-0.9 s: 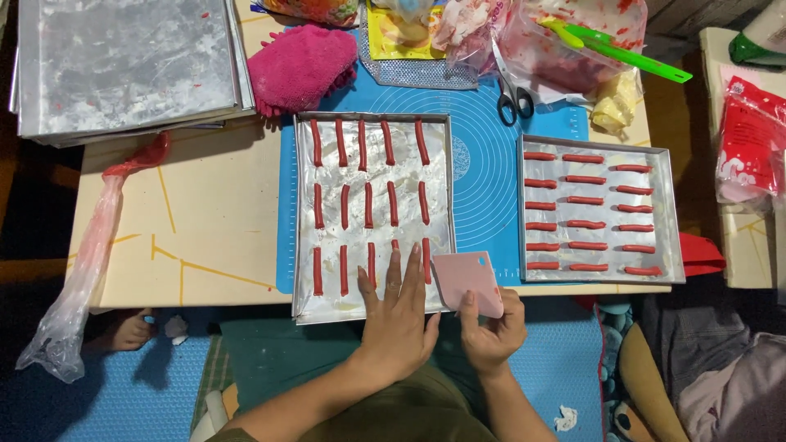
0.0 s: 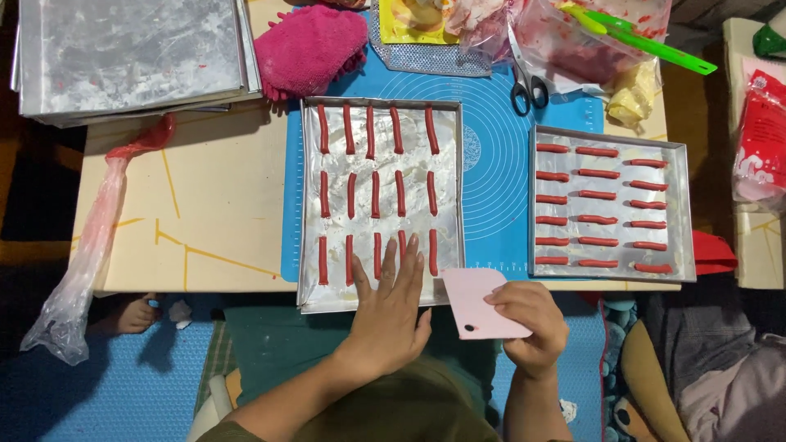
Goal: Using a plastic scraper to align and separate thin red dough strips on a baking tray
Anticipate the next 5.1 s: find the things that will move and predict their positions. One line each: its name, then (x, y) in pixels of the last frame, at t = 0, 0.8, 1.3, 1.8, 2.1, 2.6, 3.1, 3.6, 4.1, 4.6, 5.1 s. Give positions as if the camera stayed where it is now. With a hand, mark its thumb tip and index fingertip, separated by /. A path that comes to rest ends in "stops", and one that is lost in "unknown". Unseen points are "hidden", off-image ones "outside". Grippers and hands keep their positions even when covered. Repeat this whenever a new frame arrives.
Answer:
pink plastic dough scraper: (484, 304) (464, 307) (458, 311) (456, 307) (456, 306) (456, 308) (476, 303) (470, 297) (519, 260) (469, 245) (542, 224)
left hand: (431, 315)/(418, 256) (428, 303)/(429, 248) (429, 300)/(431, 250) (423, 319)/(431, 251) (434, 315)/(432, 250) (433, 311)/(431, 249) (431, 306)/(430, 256) (414, 311)/(405, 258) (336, 291)/(330, 292) (266, 250)/(267, 234) (264, 246)/(266, 249)
right hand: (494, 323)/(496, 311) (474, 328)/(470, 319) (472, 326)/(463, 322) (472, 325)/(462, 316) (475, 326)/(461, 316) (476, 330)/(462, 317) (493, 317)/(484, 308) (491, 310)/(475, 301) (534, 272)/(556, 261) (482, 266)/(476, 277) (555, 239)/(571, 233)

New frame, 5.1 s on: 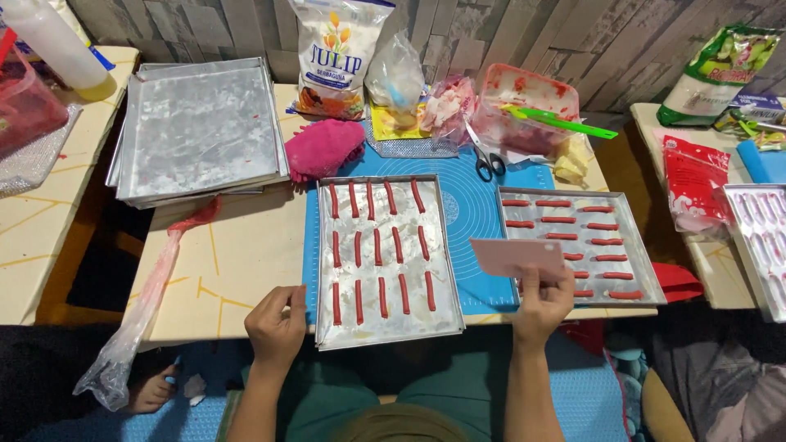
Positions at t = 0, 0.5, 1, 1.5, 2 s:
pink plastic dough scraper: (518, 258) (481, 235) (470, 239) stops
left hand: (300, 290)/(301, 293) (305, 284)/(300, 293) (326, 283)/(319, 287) (329, 257)/(320, 272) (326, 259)/(322, 263)
right hand: (531, 268)/(543, 262) (498, 242)/(497, 230) (490, 242)/(488, 233) (490, 240)/(494, 233) (489, 242)/(491, 227)

